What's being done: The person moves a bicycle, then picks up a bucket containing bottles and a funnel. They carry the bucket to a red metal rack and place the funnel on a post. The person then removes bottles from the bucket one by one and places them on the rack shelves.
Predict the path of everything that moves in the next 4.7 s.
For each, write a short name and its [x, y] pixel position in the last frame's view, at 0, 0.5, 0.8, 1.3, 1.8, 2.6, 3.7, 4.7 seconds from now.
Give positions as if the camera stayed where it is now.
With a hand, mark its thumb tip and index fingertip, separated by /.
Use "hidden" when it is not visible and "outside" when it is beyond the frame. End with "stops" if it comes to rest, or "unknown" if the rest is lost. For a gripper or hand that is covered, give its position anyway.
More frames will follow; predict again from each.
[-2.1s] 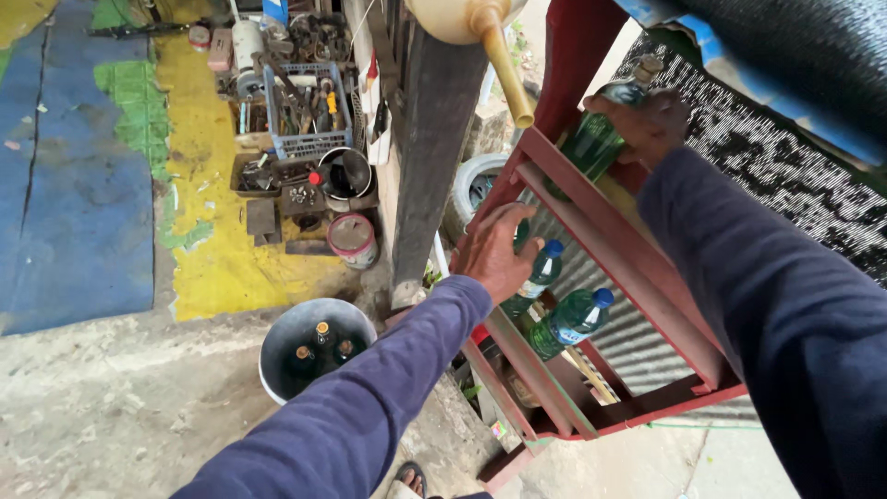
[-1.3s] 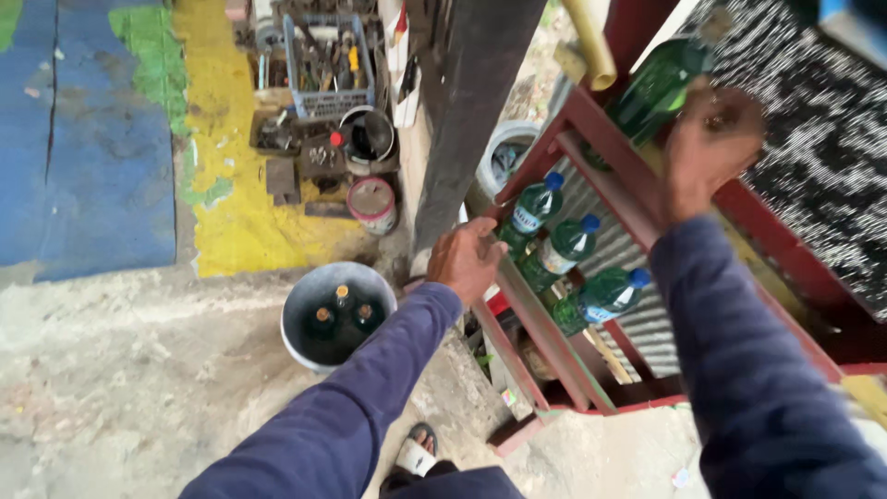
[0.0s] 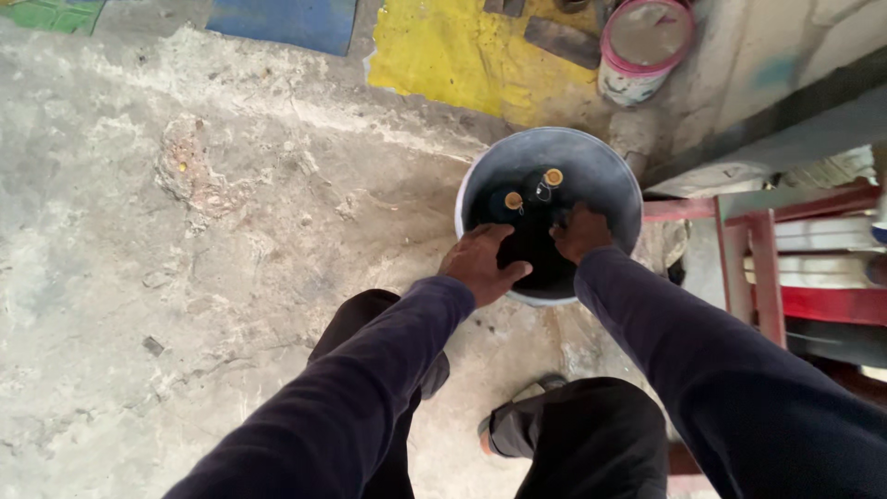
glass bottle of green liquid: [565, 233] [574, 231] [593, 238] outside hidden hidden hidden outside
left hand: [528, 267]/[509, 224] [541, 244]/[529, 201] [554, 254]/[544, 206] outside unknown
right hand: [553, 231]/[575, 215] [565, 232]/[576, 222] [596, 230]/[607, 227] outside unknown

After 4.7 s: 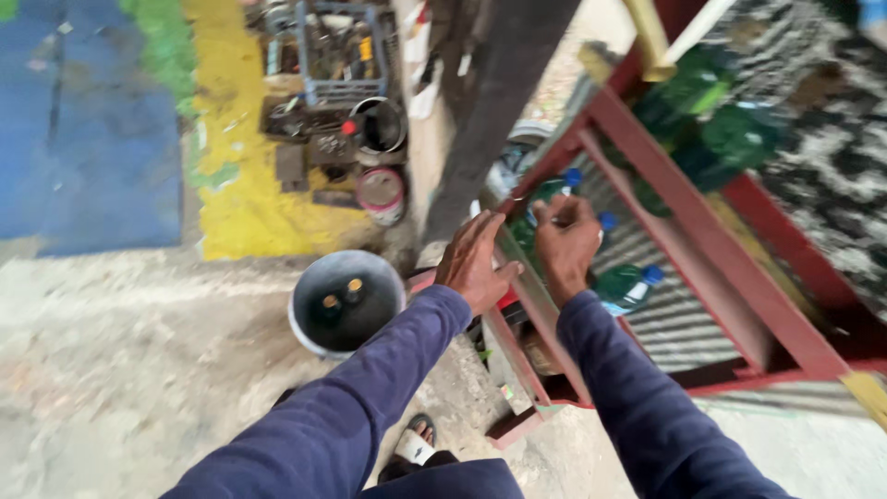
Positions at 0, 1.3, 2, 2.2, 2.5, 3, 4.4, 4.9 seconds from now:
glass bottle of green liquid: [330, 310] [329, 311] [329, 294] [328, 284] [356, 261] [505, 197] [813, 218] [886, 211]
left hand: [515, 265]/[496, 213] [308, 322]/[296, 303] [320, 304]/[310, 282] [329, 302]/[312, 268] [368, 289]/[340, 241] [516, 237]/[483, 166] [702, 265]/[705, 177] [779, 265]/[783, 178]
right hand: [540, 205]/[554, 208] [314, 315]/[323, 300] [323, 297]/[327, 284] [328, 281]/[334, 268] [356, 257]/[365, 242] [499, 188]/[530, 175] [766, 233]/[857, 187] [819, 230]/outside

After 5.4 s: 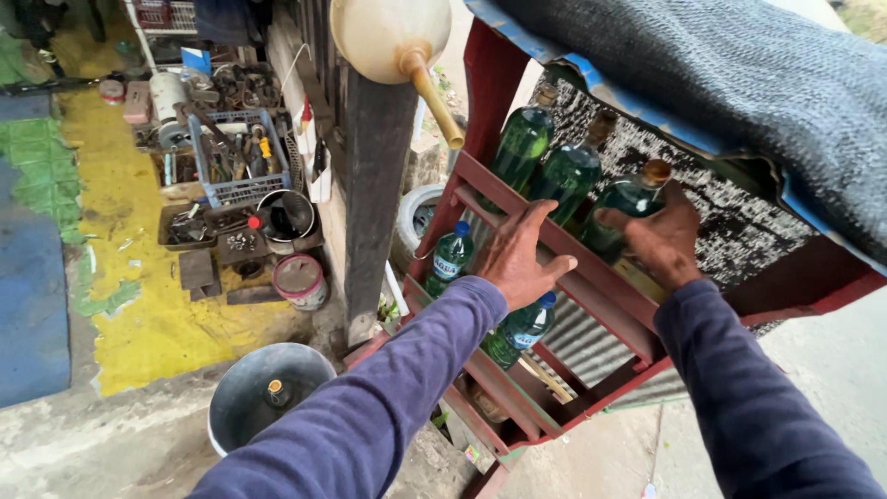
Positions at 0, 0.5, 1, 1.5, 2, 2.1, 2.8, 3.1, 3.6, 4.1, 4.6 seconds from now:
clear empty glass bottle: [277, 395] [277, 395] [277, 395] [277, 395] [277, 395] [277, 395] [267, 392] [270, 392] [294, 366] [429, 303] [598, 269]
left hand: [572, 259]/[552, 198] [561, 256]/[543, 200] [549, 273]/[535, 226] [426, 331]/[414, 310] [287, 379]/[282, 366] [272, 387]/[265, 372] [236, 397]/[228, 385] [247, 395]/[238, 383] [309, 386]/[278, 343] [441, 335]/[417, 276] [602, 308]/[587, 223]
right hand: [601, 212]/[650, 182] [601, 196]/[618, 194] [611, 193]/[638, 199] [437, 310]/[444, 315] [308, 407]/[316, 385] [296, 400]/[302, 383] [264, 399]/[266, 384] [264, 396]/[265, 388] [289, 366]/[292, 353] [421, 297]/[437, 283] [571, 290]/[596, 248]

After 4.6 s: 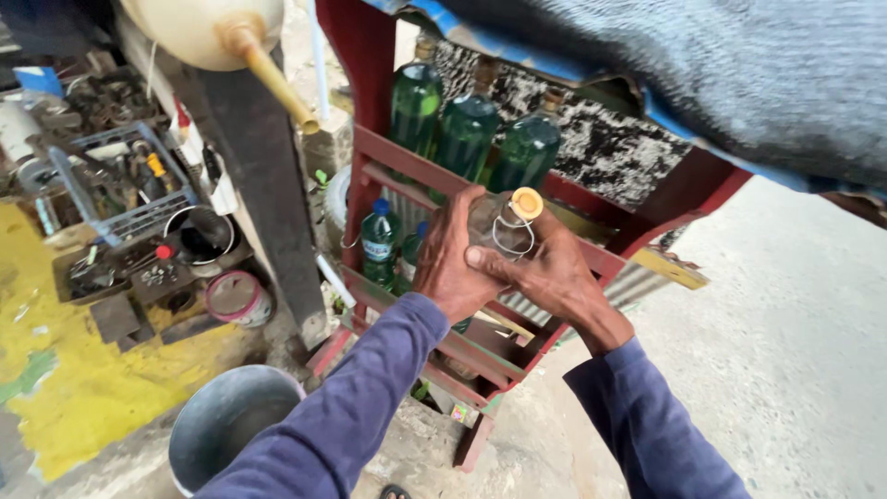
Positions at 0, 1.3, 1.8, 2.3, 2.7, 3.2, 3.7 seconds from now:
clear empty glass bottle: [499, 230] [595, 180] [583, 180] [586, 181] [590, 181] hidden hidden
left hand: [512, 268]/[477, 187] [564, 218]/[558, 159] [525, 231]/[516, 181] [479, 249]/[470, 211] [459, 249]/[449, 212] [308, 349]/[297, 331] [192, 457]/[178, 443]
right hand: [473, 262]/[493, 209] [569, 203]/[609, 150] [569, 156]/[616, 154] [571, 154]/[599, 163] [567, 175]/[617, 183] [328, 342]/[337, 340] [272, 433]/[287, 426]

